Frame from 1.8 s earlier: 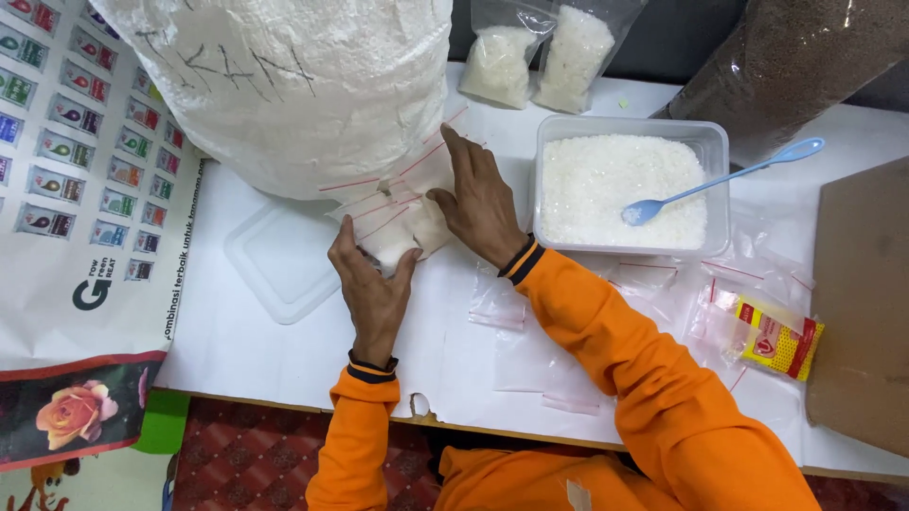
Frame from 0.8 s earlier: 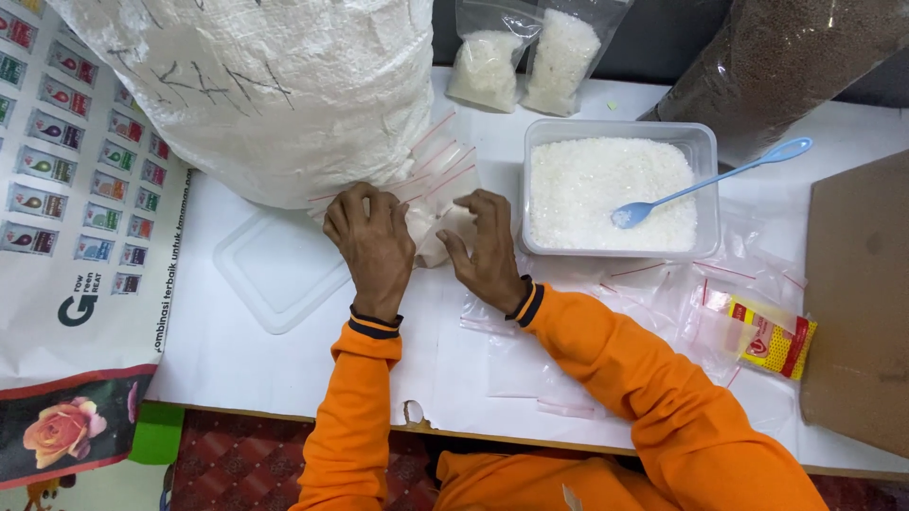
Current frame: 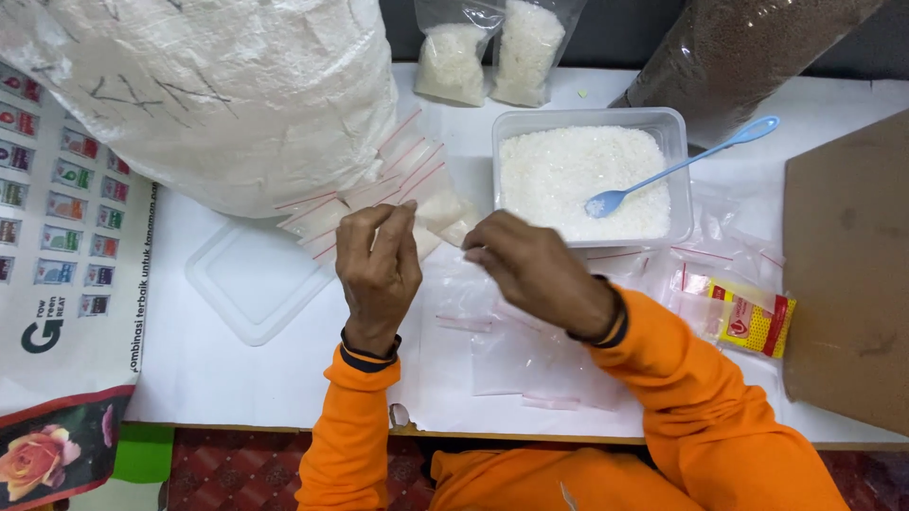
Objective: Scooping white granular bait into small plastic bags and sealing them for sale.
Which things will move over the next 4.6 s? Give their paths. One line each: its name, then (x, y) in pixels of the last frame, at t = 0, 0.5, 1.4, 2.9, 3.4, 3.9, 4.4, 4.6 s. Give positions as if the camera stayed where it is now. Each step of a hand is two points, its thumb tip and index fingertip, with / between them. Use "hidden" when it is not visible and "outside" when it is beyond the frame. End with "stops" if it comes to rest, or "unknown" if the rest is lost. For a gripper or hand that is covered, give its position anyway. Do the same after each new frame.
clear zip bag with red seal line: hidden hidden hidden hidden hidden hidden (632, 264) (671, 187)
small zip bag of white granules: (433, 202) (428, 200) (428, 200) (453, 189) (461, 196) (464, 186) stops
left hand: (408, 217)/(414, 207) (515, 267)/(494, 255) (453, 243)/(448, 230) (443, 175)/(430, 183) (446, 181)/(441, 181) (565, 308)/(559, 266) (637, 269)/(641, 264) (662, 163)/(647, 159)
right hand: (468, 249)/(467, 250) (648, 162)/(649, 153) (484, 259)/(468, 248) (450, 262)/(447, 220) (481, 279)/(479, 260) (699, 166)/(697, 128) (718, 184)/(713, 141) (720, 166)/(710, 122)

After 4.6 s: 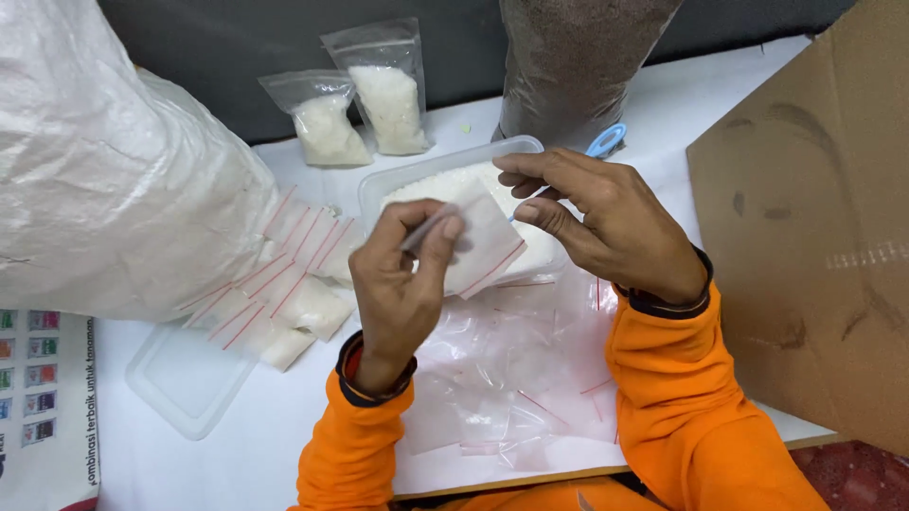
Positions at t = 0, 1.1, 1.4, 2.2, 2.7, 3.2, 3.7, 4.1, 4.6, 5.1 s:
light blue plastic spoon: (596, 148) (596, 148) (596, 148) (596, 148) (596, 148) (596, 148) (596, 148) (528, 206) (553, 195) (549, 200)
clear zip bag with red seal line: (476, 241) (445, 177) (469, 198) (469, 197) (467, 193) (461, 186) (457, 180) (421, 173) stops
left hand: (452, 222)/(449, 216) (441, 163)/(343, 91) (513, 260)/(489, 144) (512, 239)/(474, 146) (495, 231)/(466, 142) (478, 216)/(460, 144) (478, 205)/(453, 148) (459, 181)/(406, 133) (454, 173)/(402, 130) (458, 175)/(410, 133)
right hand: (518, 209)/(502, 166) (493, 161)/(496, 112) (489, 178)/(492, 107) (482, 199)/(480, 123) (489, 190)/(478, 114) (456, 214)/(454, 201) (455, 202)/(452, 201) (517, 199)/(517, 195) (538, 209)/(533, 207) (523, 224)/(525, 226)

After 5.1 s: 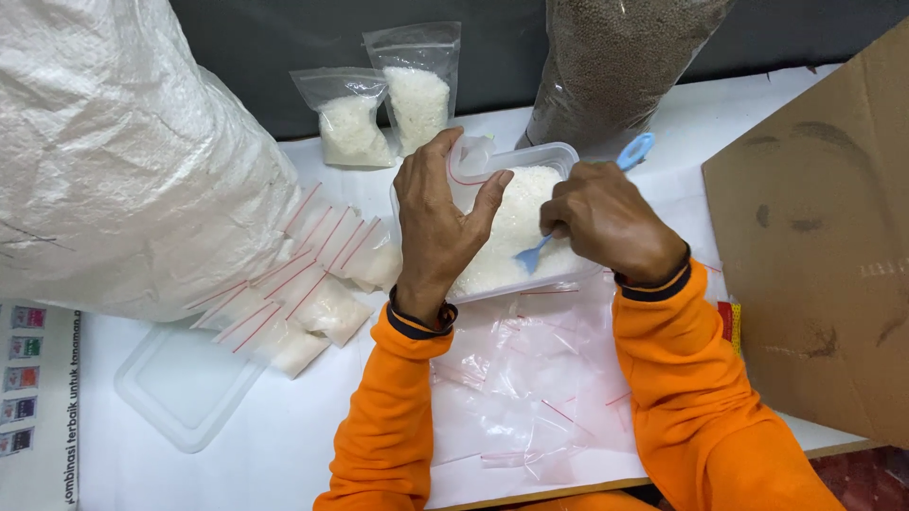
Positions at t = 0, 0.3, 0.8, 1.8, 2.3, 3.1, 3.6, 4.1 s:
light blue plastic spoon: (579, 206) (569, 202) (633, 162) (663, 158) (559, 197) (641, 141) (639, 132) (575, 200)
clear zip bag with red seal line: (469, 169) (470, 169) (502, 191) stops
left hand: (507, 173)/(458, 130) (507, 175)/(459, 131) (534, 216)/(497, 149) (527, 213)/(496, 158) (524, 216)/(495, 159) stops
right hand: (550, 230)/(552, 232) (540, 228)/(541, 230) (600, 179)/(599, 176) (630, 169)/(617, 180) (534, 222)/(537, 226) (614, 143)/(605, 152) (608, 135)/(594, 144) (545, 226)/(546, 229)

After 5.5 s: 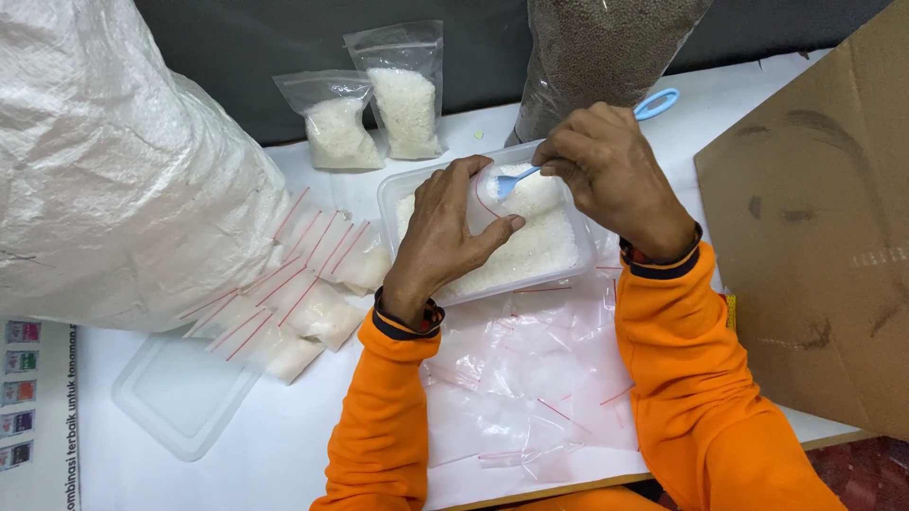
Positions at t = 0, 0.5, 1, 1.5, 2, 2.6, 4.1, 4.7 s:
light blue plastic spoon: (582, 145) (658, 144) (549, 202) (564, 190) (620, 144) (648, 136) (613, 141) (653, 134)
right hand: (541, 159)/(539, 160) (622, 158)/(610, 166) (520, 224)/(526, 227) (537, 214)/(539, 214) (579, 156)/(577, 157) (603, 155)/(595, 157) (580, 148)/(571, 150) (614, 149)/(603, 157)

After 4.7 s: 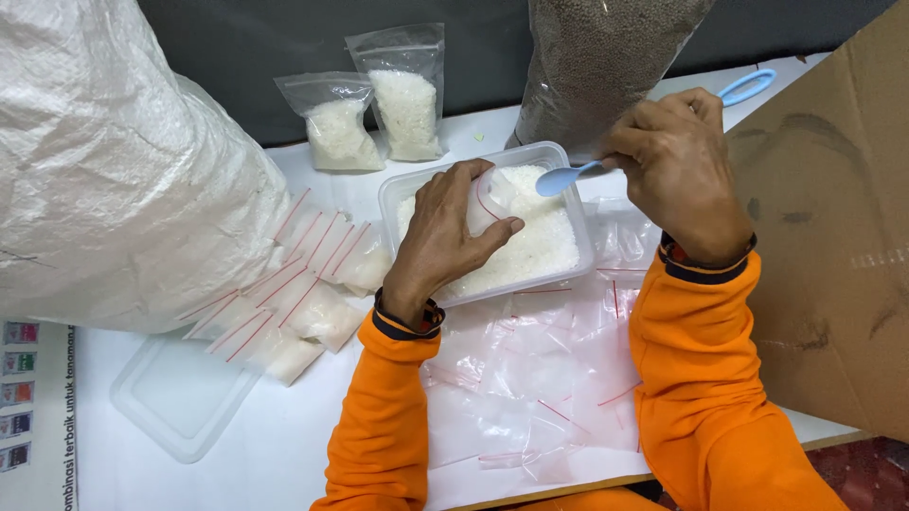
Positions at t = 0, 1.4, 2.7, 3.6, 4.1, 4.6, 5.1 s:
light blue plastic spoon: (653, 136) (627, 140) (553, 198) (610, 144) (649, 139) (573, 174) (561, 188)
right hand: (614, 151)/(603, 159) (588, 151)/(587, 154) (522, 232)/(525, 231) (568, 157)/(573, 158) (605, 154)/(600, 160) (532, 199)/(535, 204) (532, 214)/(532, 216)

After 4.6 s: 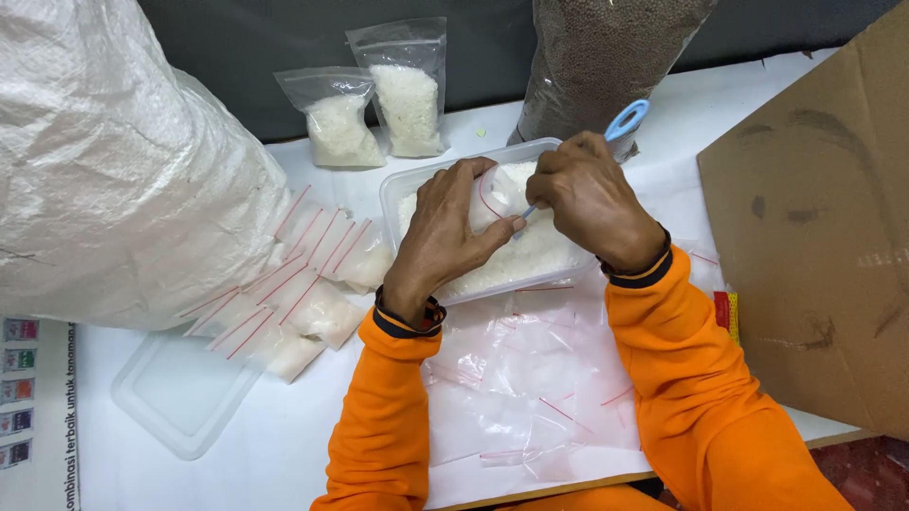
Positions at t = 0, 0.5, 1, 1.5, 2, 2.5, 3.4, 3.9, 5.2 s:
light blue plastic spoon: (575, 170) (563, 184) (633, 142) (587, 145) (592, 155) (558, 188) (634, 145) (585, 140) (557, 180)
clear zip bag with red seal line: (490, 197) (489, 197) (488, 197) (488, 198) (490, 198) (489, 198) (489, 198) (483, 198) (461, 193)
left hand: (515, 225)/(494, 167) (513, 225)/(494, 166) (518, 223)/(493, 170) (512, 226)/(494, 167) (513, 226)/(494, 168) (512, 227)/(496, 168) (512, 226)/(494, 168) (505, 217)/(485, 179) (484, 212)/(464, 168)
right hand: (534, 196)/(537, 201) (534, 211)/(534, 213) (594, 154)/(593, 155) (545, 164)/(553, 163) (554, 176)/(552, 177) (523, 220)/(527, 223) (595, 161)/(598, 161) (541, 150)/(540, 157) (526, 207)/(530, 210)

